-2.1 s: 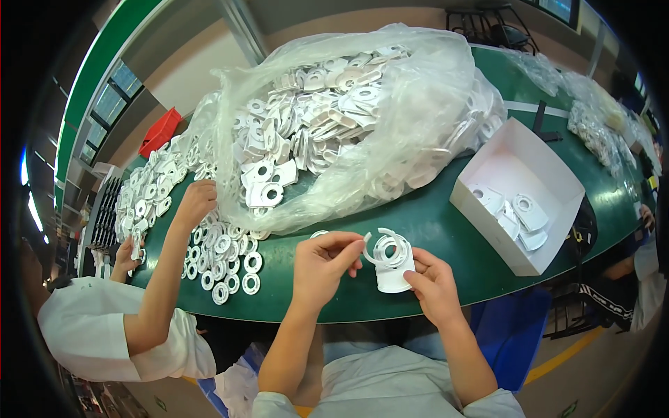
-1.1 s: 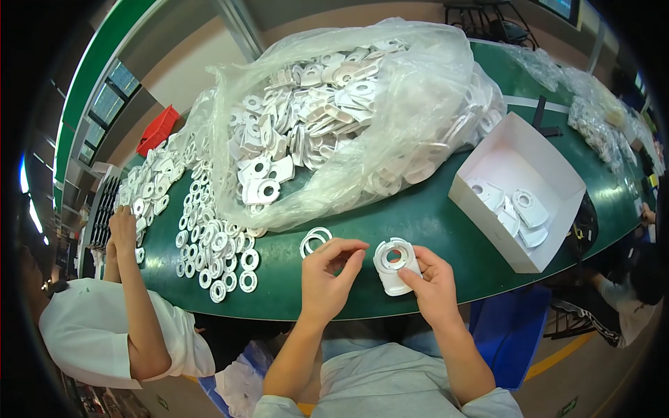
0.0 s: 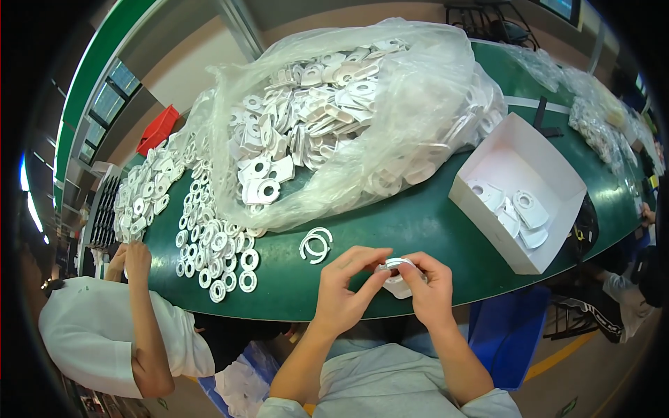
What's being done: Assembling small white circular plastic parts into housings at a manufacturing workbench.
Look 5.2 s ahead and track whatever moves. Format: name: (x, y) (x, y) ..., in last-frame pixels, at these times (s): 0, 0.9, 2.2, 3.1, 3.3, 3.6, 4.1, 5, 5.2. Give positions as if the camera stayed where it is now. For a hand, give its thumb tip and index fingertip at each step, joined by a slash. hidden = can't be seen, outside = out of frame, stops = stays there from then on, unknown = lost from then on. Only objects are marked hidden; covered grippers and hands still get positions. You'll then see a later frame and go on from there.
white plastic housing: (261, 192) (261, 192) (371, 285) stops
white split ring: (395, 266) (379, 274) hidden hidden hidden hidden hidden hidden hidden
white split ring: (314, 248) (314, 248) (314, 248) (314, 248) (314, 248) (297, 239) (349, 272) (355, 280) (356, 280)
white round disc insert: (248, 281) (248, 281) (248, 281) (357, 279) stops
left hand: (386, 268)/(387, 257) (375, 282)/(375, 255) (280, 299)/(274, 291) (345, 306)/(358, 288) (319, 276)/(316, 261) (302, 254)/(298, 247) (345, 256)/(347, 250) (329, 273)/(335, 263) (333, 280)/(338, 270)
right hand: (400, 263)/(395, 266) (396, 283)/(391, 263) (372, 290)/(365, 272) (372, 288)/(365, 272) (368, 285)/(368, 275) (367, 282)/(367, 272) (380, 266)/(361, 270) (368, 288)/(365, 273) (369, 291)/(366, 274)

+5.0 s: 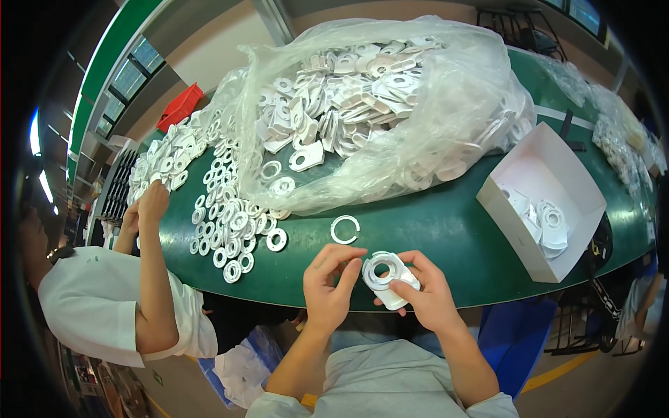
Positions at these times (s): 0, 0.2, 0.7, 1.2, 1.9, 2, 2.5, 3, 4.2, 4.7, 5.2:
white plastic housing: (390, 279) (392, 279) (396, 278) (392, 287) (396, 294) (429, 292) (553, 225) hidden hidden hidden hidden
white plastic housing: (306, 158) (306, 158) (306, 158) (306, 158) (306, 158) (306, 158) (310, 157) (311, 162) (376, 270) (382, 274) (388, 277)
white split ring: (380, 271) (382, 271) (387, 270) (383, 278) (389, 286) (418, 286) hidden hidden hidden hidden hidden
white round disc insert: (382, 270) (382, 271) (387, 270) (382, 281) (388, 288) (417, 287) hidden hidden hidden hidden hidden
white round disc insert: (276, 239) (276, 239) (276, 239) (276, 239) (276, 239) (276, 239) (276, 239) (276, 239) (285, 245) (368, 273) (377, 277)
left hand: (356, 261)/(362, 252) (358, 269)/(364, 259) (369, 274)/(372, 263) (366, 276)/(368, 260) (375, 292)/(380, 265) (353, 274)/(362, 256) (304, 167)/(301, 161) (308, 178)/(301, 162) (295, 256)/(285, 249) (352, 269)/(350, 261) (356, 267)/(354, 257)
right hand: (392, 280)/(390, 264) (393, 283)/(391, 266) (392, 283)/(392, 267) (389, 275)/(382, 281) (405, 276)/(401, 286) (433, 287)/(434, 279) (580, 219)/(586, 202) (419, 277)/(410, 269) (385, 273)/(382, 260) (380, 278)/(382, 263) (388, 277)/(390, 265)

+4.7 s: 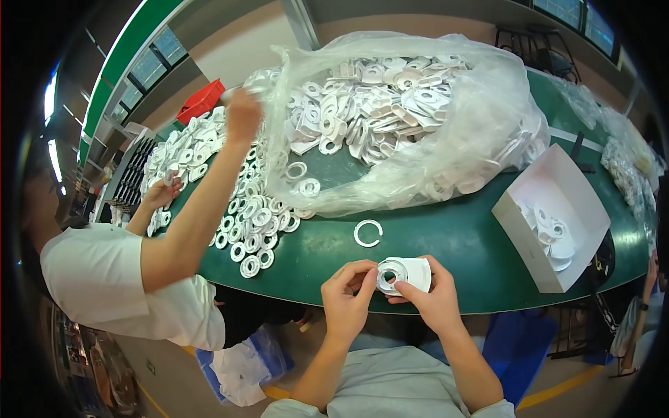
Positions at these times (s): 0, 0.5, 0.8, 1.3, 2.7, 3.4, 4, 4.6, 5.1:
white plastic housing: (403, 277) (409, 280) (416, 269) (416, 265) (421, 274) (417, 286) (407, 293) (410, 313) (510, 289)
white split ring: (368, 233) (368, 233) (367, 228) (396, 265) (407, 270) (406, 281) (401, 287) (452, 287) (499, 284)
white round disc insert: (390, 276) (397, 280) (404, 268) (404, 261) (409, 270) (407, 282) (402, 289) (454, 287) (505, 282)
left hand: (373, 271)/(371, 263) (376, 270)/(375, 260) (366, 242)/(363, 232) (377, 257)/(379, 256) (390, 276)/(389, 262) (389, 280)/(391, 270) (397, 283)/(396, 273) (412, 297)/(397, 296) (387, 293)/(392, 272)
right hand: (400, 281)/(402, 268) (407, 280)/(409, 270) (416, 269)/(417, 261) (420, 272)/(416, 255) (421, 276)/(429, 270) (410, 281)/(401, 278) (414, 275)/(405, 288) (412, 298)/(406, 306) (510, 286)/(511, 276)

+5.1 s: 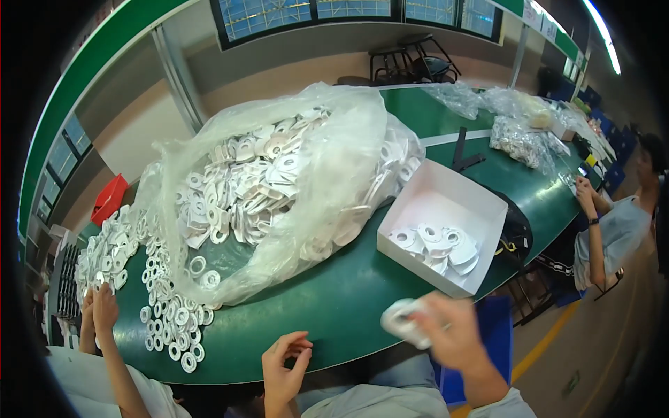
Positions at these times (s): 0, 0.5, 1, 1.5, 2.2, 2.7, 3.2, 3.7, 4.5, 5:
tangled bunch of white split rings: hidden hidden hidden hidden (152, 263) (161, 273) (159, 281) (169, 294) (311, 309) (310, 308)
left hand: (312, 352)/(308, 333) (313, 350)/(314, 338) (204, 345)/(196, 335) (168, 290)/(167, 254) (157, 266)/(151, 254) (163, 278)/(155, 264) (159, 292)/(149, 282) (161, 300)/(147, 282) (285, 331)/(273, 310) (308, 340)/(288, 299)
right hand: (413, 316)/(413, 305) (469, 233)/(468, 210) outside/(355, 415) outside (332, 338)/(324, 344) (249, 309)/(240, 288) (236, 214)/(238, 211) (247, 249)/(246, 222) (366, 283)/(356, 277) (358, 315)/(341, 287)

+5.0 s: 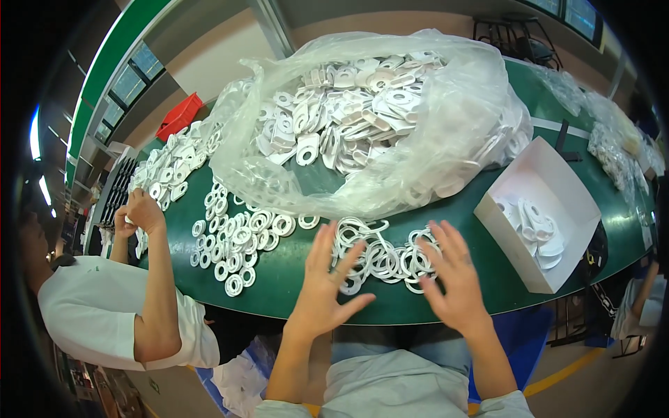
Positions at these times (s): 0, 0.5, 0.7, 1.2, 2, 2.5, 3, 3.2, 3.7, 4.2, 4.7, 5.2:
white plastic housing: hidden hidden hidden hidden (339, 162) (381, 290) (381, 289) (380, 293) (372, 299) (375, 301) (376, 301) (376, 295)
white round disc insert: hidden hidden hidden hidden hidden (285, 224) (377, 276) (377, 282) (361, 299) (368, 292) (370, 291) (370, 284)
left hand: (370, 291)/(363, 242) (322, 205)/(319, 183) (334, 198)/(342, 183) (350, 215)/(357, 199) (327, 182)/(325, 182) (287, 232)/(284, 225) (367, 304)/(372, 281) (366, 314)/(373, 289) (358, 304)/(351, 294) (357, 292)/(352, 279) (335, 281)/(331, 271) (299, 244)/(302, 243)
right hand: (431, 277)/(423, 241) (421, 270)/(425, 228) (427, 266)/(428, 232) (432, 260)/(432, 233) (433, 259)/(437, 229) (384, 295)/(380, 268) (382, 299)/(382, 266) (383, 297)/(382, 267) (376, 303)/(370, 276) (377, 301)/(370, 281) (382, 289)/(373, 279) (388, 280)/(371, 275)

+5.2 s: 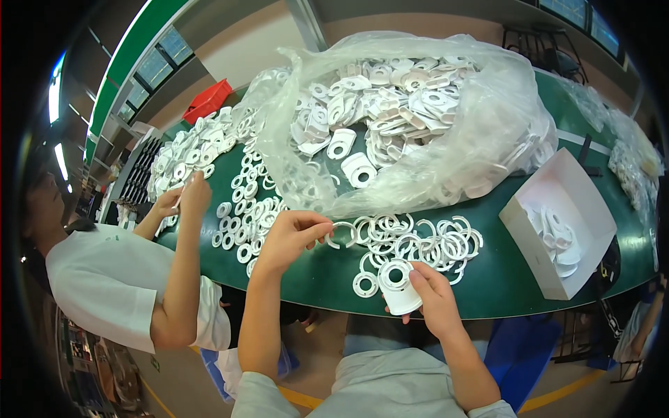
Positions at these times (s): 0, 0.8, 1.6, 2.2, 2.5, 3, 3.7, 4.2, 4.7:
white plastic housing: (360, 170) (360, 170) (360, 170) (360, 170) (360, 170) (360, 170) (360, 170) (358, 170) (413, 230)
white split ring: (342, 235) (393, 276) (401, 273) (403, 283) (400, 288) (392, 289) (398, 290) hidden hidden
white round disc insert: (395, 275) (392, 278) (400, 273) (403, 284) (400, 290) (392, 291) (398, 291) hidden hidden
left hand: (329, 230)/(332, 230) (377, 300)/(396, 290) (378, 298)/(389, 281) (385, 287)/(387, 276) (386, 290)/(388, 278) (392, 292)/(391, 273) (380, 291)/(383, 275) (348, 182)/(355, 175) (426, 257)/(416, 232)
right hand: (413, 272)/(397, 267) (408, 278)/(393, 268) (409, 282)/(402, 264) (411, 291)/(407, 274) (410, 282)/(399, 288) (406, 278)/(397, 292) (405, 290)/(397, 285) (601, 219)/(601, 215) (457, 283)/(473, 236)

